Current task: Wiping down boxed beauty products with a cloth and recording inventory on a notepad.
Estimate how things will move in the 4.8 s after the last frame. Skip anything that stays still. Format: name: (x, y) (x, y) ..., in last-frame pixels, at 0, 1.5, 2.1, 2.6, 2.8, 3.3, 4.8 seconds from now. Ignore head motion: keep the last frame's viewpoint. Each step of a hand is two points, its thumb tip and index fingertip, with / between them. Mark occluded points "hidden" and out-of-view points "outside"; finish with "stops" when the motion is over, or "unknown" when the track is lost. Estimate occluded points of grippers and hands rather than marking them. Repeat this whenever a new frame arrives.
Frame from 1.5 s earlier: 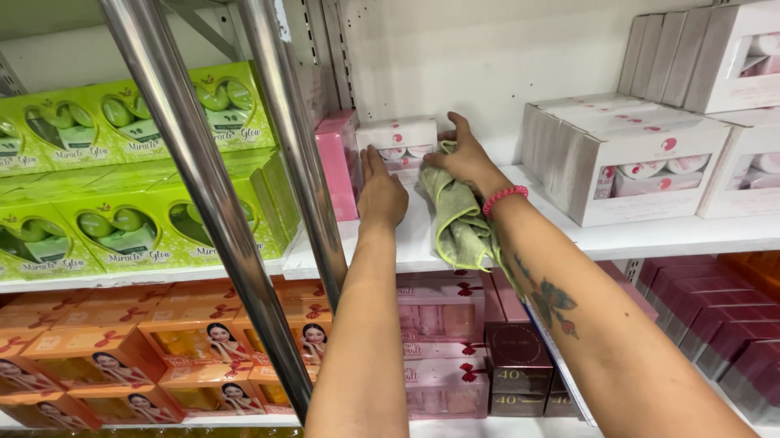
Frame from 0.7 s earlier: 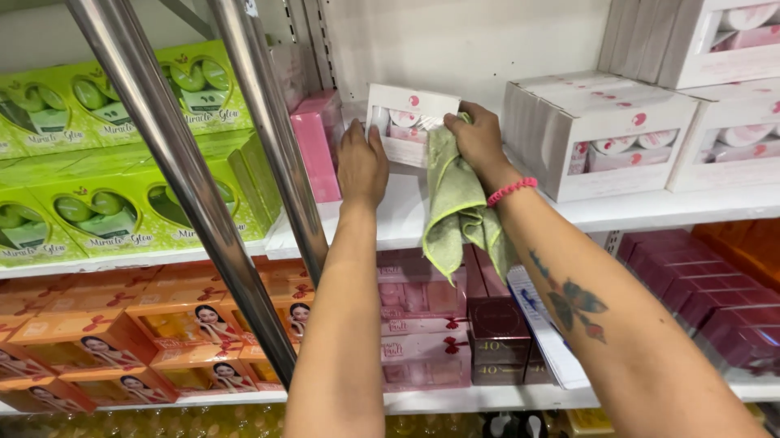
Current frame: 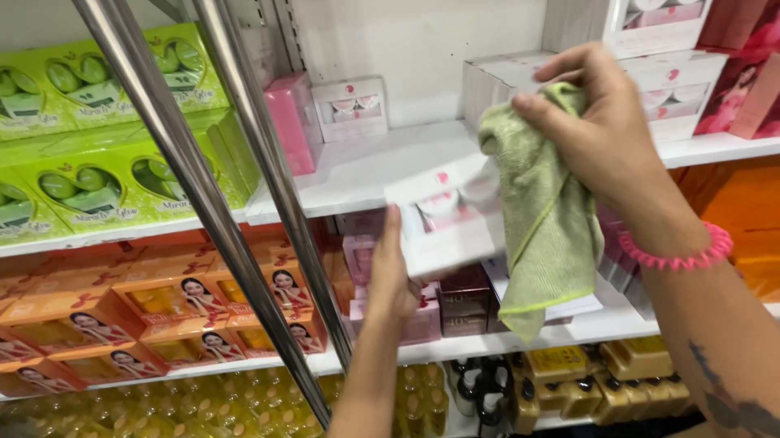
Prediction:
green cleaning cloth: (542, 207) (661, 405) (653, 393) (731, 354) (770, 232) (728, 77) (700, 16)
white windowed skincare box: (448, 217) (580, 388) (569, 365) (613, 277) (630, 164) (635, 5) (694, 20)
left hand: (391, 210)/(428, 224) (591, 362)/(596, 365) (599, 362)/(580, 361) (635, 264)/(605, 258) (652, 156)/(612, 143) outside (451, 89)/(421, 73)
right hand: (517, 111)/(526, 91) (634, 427)/(640, 384) (630, 393)/(643, 354) (746, 282)/(740, 255) (772, 199)/outside (747, 24)/outside (683, 7)/outside

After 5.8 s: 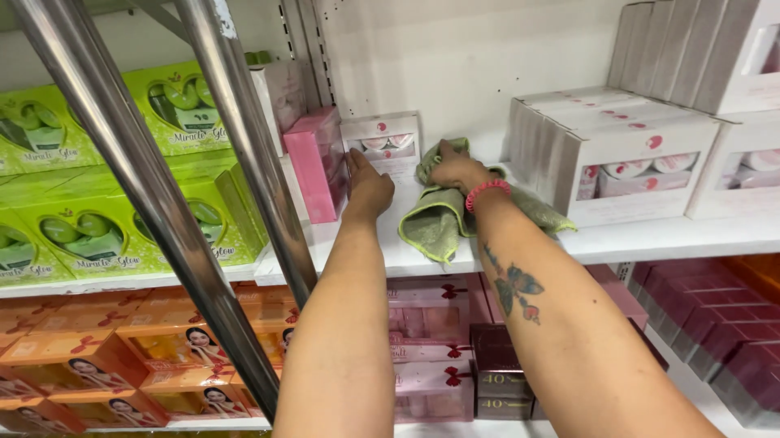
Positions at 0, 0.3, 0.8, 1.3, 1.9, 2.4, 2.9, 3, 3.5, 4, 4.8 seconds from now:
green cleaning cloth: (441, 209) (438, 208) (439, 206) (457, 209) (527, 265) outside outside outside outside outside outside
white windowed skincare box: (384, 145) (384, 145) (391, 144) (423, 149) (410, 220) outside outside outside outside outside outside
left hand: (384, 175)/(348, 148) (389, 184)/(360, 150) (383, 180)/(345, 145) (393, 146)/(378, 148) (356, 198)/(386, 205) outside/(572, 432) outside outside outside outside outside
right hand: (435, 181)/(447, 138) (429, 179)/(438, 140) (429, 176)/(434, 140) (458, 153)/(460, 143) (546, 194)/(523, 152) outside outside outside outside outside outside

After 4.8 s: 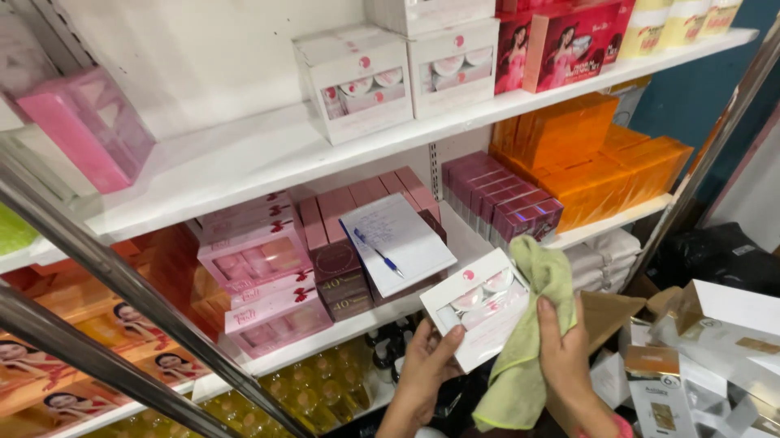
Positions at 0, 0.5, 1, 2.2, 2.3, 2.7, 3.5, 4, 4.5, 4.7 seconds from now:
green cleaning cloth: (530, 335) (481, 203) (487, 80) (445, 9) (441, 13) (474, 60) (448, 97) (419, 39) (402, 30) (400, 37)
white windowed skincare box: (479, 308) (377, 164) (264, 32) outside outside outside outside hidden hidden hidden
white windowed skincare box: (363, 95) (363, 95) (363, 95) (363, 95) (363, 95) (363, 95) (319, 60) outside outside outside
left hand: (457, 329)/(455, 314) (362, 201)/(357, 189) (252, 61)/(271, 71) (327, 20)/(299, 2) (329, 18)/(301, 0) (317, 1)/(292, 11) (299, 103)/(278, 89) (294, 19)/(265, 4) (320, 20)/(296, 11) (320, 19)/(307, 22)
right hand: (545, 301)/(548, 282) (497, 175)/(495, 147) (481, 55)/(499, 7) (446, 25)/outside (443, 39)/outside (471, 60)/(501, 37) (440, 106)/(469, 76) (419, 50)/(441, 5) (406, 32)/outside (405, 47)/(416, 4)

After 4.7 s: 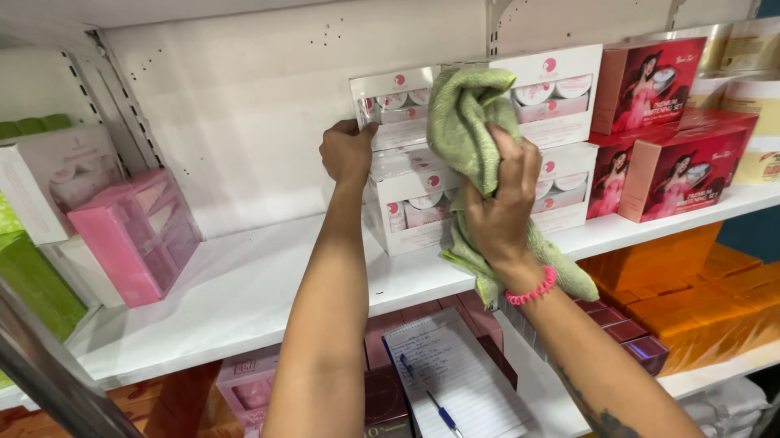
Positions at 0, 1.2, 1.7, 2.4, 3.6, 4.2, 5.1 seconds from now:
green cleaning cloth: (469, 158) (574, 198) (535, 198) (480, 223) (359, 284) outside outside
white windowed skincare box: (418, 209) (421, 212) (372, 121) (404, 142) (404, 142) (404, 142) hidden
blue ballpoint pen: (431, 399) (431, 399) (431, 399) (431, 399) (431, 399) (436, 391) outside
left hand: (373, 126)/(360, 126) (390, 236)/(367, 216) (345, 147)/(324, 137) (366, 139)/(357, 137) (393, 292)/(345, 237) (266, 276)/(199, 243) (436, 426)/(440, 420)
right hand: (473, 168)/(495, 126) (529, 179)/(588, 160) (497, 200)/(544, 167) (433, 224)/(417, 180) (397, 267)/(396, 209) (451, 416)/(462, 399) (571, 408)/(564, 401)

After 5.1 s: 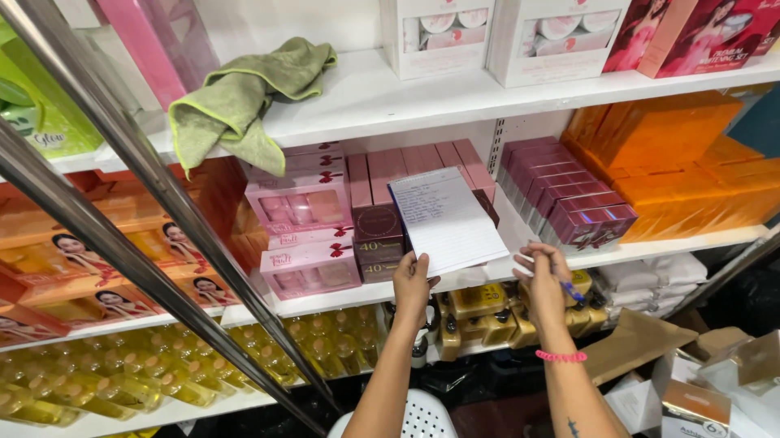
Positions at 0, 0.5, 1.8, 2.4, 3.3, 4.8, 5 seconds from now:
lined spiral notepad: (446, 220) (462, 241) stops
blue ballpoint pen: (562, 282) (551, 288) (473, 201) (465, 210) (457, 219) (469, 213) (472, 213)
right hand: (542, 249)/(538, 245) (512, 264)/(516, 254) (427, 212)/(445, 230) (424, 220)/(445, 233) (426, 226)/(439, 239) (433, 222)/(449, 234) (434, 221)/(447, 233)

